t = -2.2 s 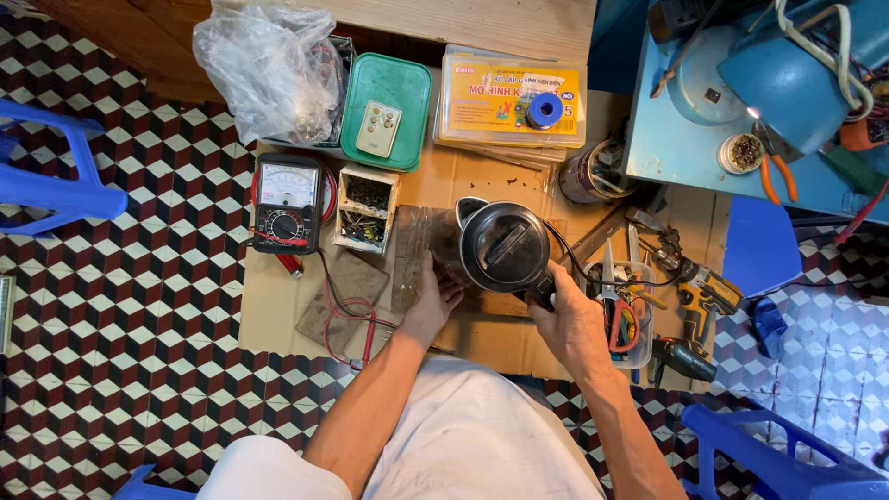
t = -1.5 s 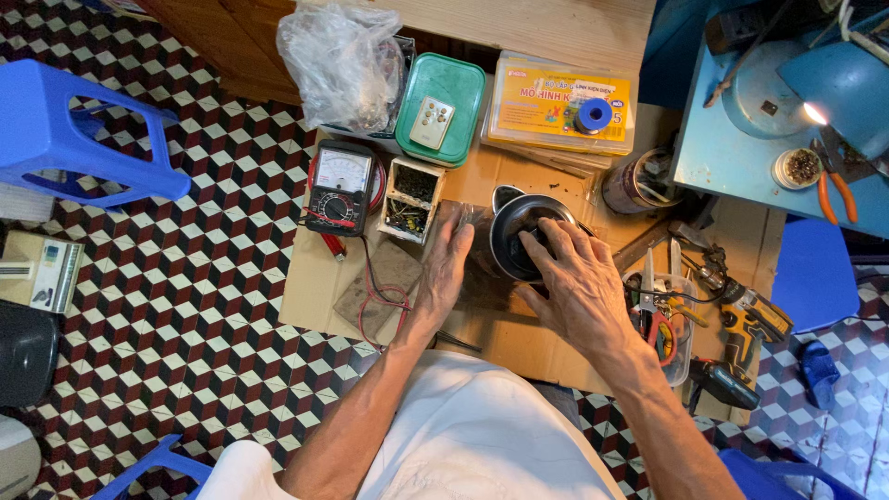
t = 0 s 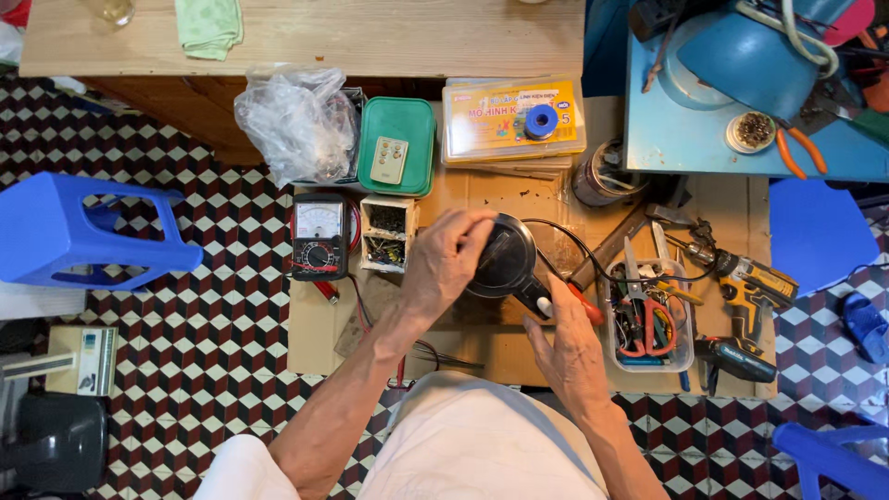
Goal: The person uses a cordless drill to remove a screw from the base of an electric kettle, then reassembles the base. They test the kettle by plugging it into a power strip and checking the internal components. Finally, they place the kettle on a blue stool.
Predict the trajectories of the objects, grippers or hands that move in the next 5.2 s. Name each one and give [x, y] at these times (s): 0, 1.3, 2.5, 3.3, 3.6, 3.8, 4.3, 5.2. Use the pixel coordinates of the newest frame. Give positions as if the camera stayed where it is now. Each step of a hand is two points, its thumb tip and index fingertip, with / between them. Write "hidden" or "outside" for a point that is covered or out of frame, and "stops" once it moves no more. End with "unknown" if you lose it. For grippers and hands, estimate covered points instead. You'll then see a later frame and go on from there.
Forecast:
dark electric kettle with black lid: [500, 258] [505, 254] [489, 258] [483, 265] [488, 258] [487, 255] [489, 251] [482, 238]
left hand: [489, 229]/[490, 219] [531, 275]/[523, 240] [498, 257]/[492, 255] [401, 197]/[401, 177] [474, 230]/[458, 209] [477, 228]/[468, 217] [479, 224]/[465, 215] [446, 208]/[439, 193]
right hand: [530, 321]/[558, 275] [550, 320]/[601, 261] [572, 310]/[569, 255] [560, 295]/[578, 233] [540, 312]/[573, 262] [545, 326]/[562, 266] [536, 332]/[548, 292] [576, 346]/[581, 325]

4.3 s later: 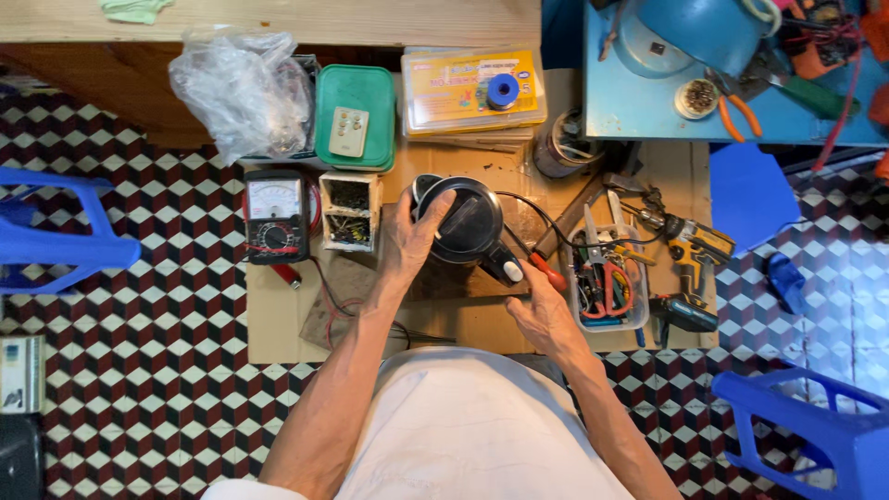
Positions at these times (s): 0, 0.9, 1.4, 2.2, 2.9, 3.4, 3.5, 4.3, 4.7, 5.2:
dark electric kettle with black lid: [460, 224] [451, 211] [442, 219] [414, 243] [451, 218] [463, 218] [466, 210] [574, 224] [756, 337] outside
black power cord plug: hidden hidden hidden hidden [526, 233] [519, 188] [513, 180] [701, 195] outside outside
left hand: [448, 197]/[432, 189] [413, 182]/[404, 167] [390, 202]/[408, 196] [409, 247]/[417, 241] [400, 228]/[423, 237] [402, 229]/[420, 244] [409, 224]/[422, 239] [461, 213]/[485, 217] [645, 297]/[666, 290] [802, 263]/[784, 243]
right hand: [510, 303]/[519, 262] [548, 313]/[552, 293] [620, 278]/[618, 268] [639, 193]/[654, 192] [527, 247]/[523, 232] [512, 202]/[515, 201] [489, 195]/[504, 184] [685, 215]/[653, 207] outside outside

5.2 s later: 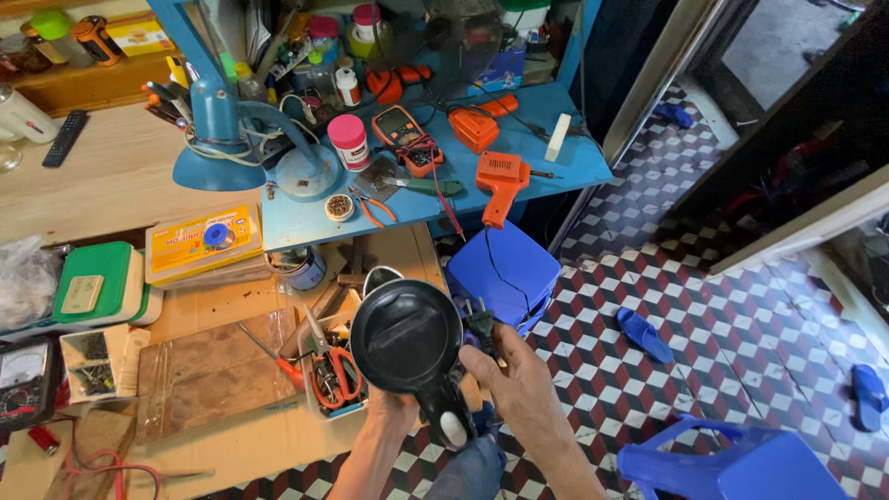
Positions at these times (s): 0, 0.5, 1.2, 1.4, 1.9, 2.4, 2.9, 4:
dark electric kettle with black lid: [408, 342] [441, 220] [452, 303] [453, 296] [451, 270] [495, 201] [534, 124] [507, 116]
black power cord plug: [481, 325] [510, 201] [537, 190] [521, 183] [458, 162] [571, 180] [592, 127] [622, 169]
orange soldering gun with vents: [501, 181] [501, 181] [509, 178] [497, 172] [436, 155] [423, 160] stops
left hand: [386, 349]/[399, 334] [399, 264]/[413, 256] [411, 291]/[422, 280] [416, 286]/[429, 273] [417, 265]/[434, 253] [453, 203]/[474, 198] [467, 163]/[479, 191] [579, 184]/[562, 166]
right hand: [470, 347]/[471, 332] [501, 213]/[495, 215] [521, 192]/[526, 202] [502, 183]/[515, 187] [439, 163]/[451, 158] [550, 169]/[542, 173] [562, 147]/[570, 118] [616, 173]/[616, 163]

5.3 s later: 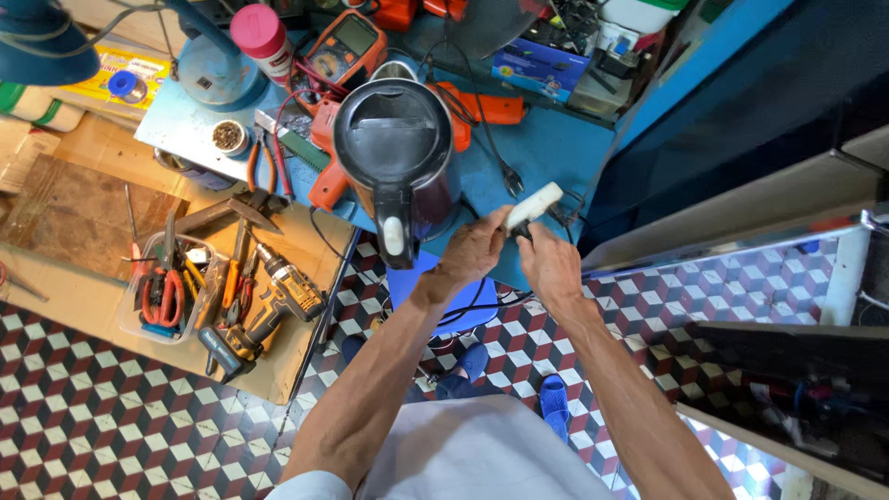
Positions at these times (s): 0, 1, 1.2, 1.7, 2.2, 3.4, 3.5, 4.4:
white power strip: [532, 207] [330, 216] [330, 216] [330, 216] hidden hidden hidden hidden
left hand: [502, 236]/[513, 216] [318, 312]/[330, 298] [308, 313]/[321, 301] [284, 328]/[299, 315] [364, 258]/[348, 179] [404, 216]/[385, 135] stops
right hand: [523, 241]/[533, 238] [403, 225]/[449, 190] [401, 231]/[437, 194] [444, 229]/[428, 215] [464, 235]/[446, 239] [474, 185]/[469, 174] [477, 192]/[472, 175] [444, 204]/[457, 179]

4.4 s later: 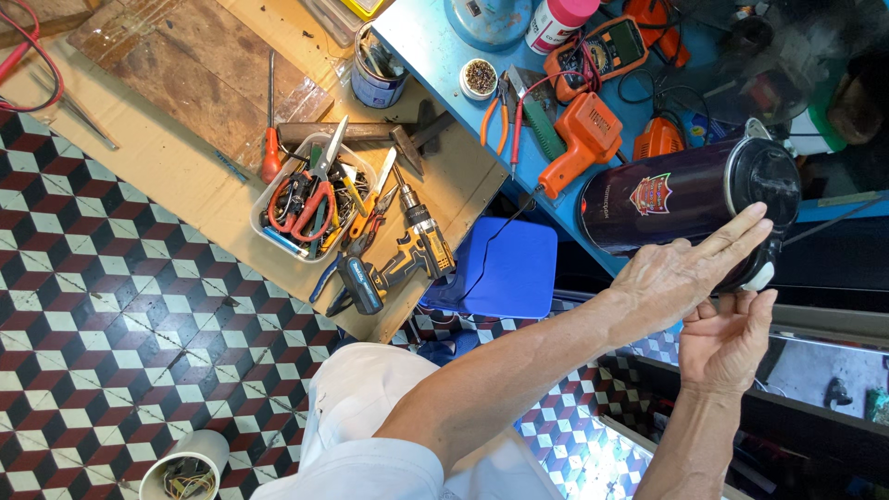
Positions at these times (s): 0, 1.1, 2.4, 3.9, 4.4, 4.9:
dark electric kettle with black lid: [688, 199] [688, 199] [688, 199] [709, 223] [680, 210] [678, 212]
white power strip: hidden hidden [731, 291] [753, 278] stops
left hand: [697, 278]/[768, 223] [685, 327]/[769, 290] [693, 284]/[673, 272] [791, 266]/[799, 211] [868, 337]/outside [790, 211]/[801, 202]
right hand: [773, 297]/[742, 262] [725, 354]/[720, 347] [692, 322]/[697, 319] [730, 305]/[773, 283] [710, 302]/[755, 283] [712, 294]/[752, 274]

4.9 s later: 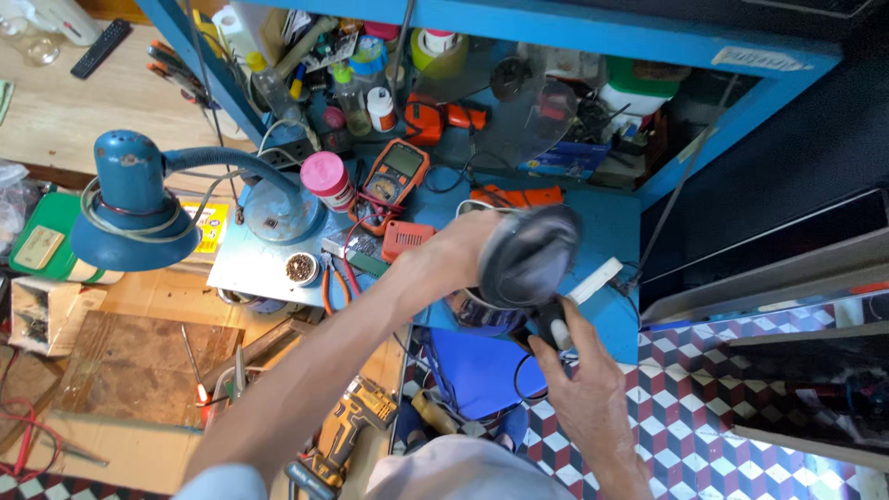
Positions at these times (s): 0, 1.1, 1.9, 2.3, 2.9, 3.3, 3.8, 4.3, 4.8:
dark electric kettle with black lid: [503, 271] [487, 266] [489, 271] [492, 266] [494, 266] [492, 267] [507, 273] [525, 270] [522, 267]
left hand: [525, 246]/[532, 230] [537, 261]/[548, 251] [515, 286]/[518, 284] [510, 285]/[511, 284] [502, 283]/[499, 285] [525, 286]/[525, 290] [479, 265]/[493, 259] [495, 236]/[456, 208] [490, 234]/[472, 216]
right hand: [534, 346]/[563, 301] [496, 335]/[587, 276] [529, 322]/[605, 282] [543, 313]/[608, 271] [539, 313]/[600, 268] [537, 313]/[597, 269] [539, 308]/[599, 258] [680, 318]/[699, 288] [606, 361]/[583, 374]

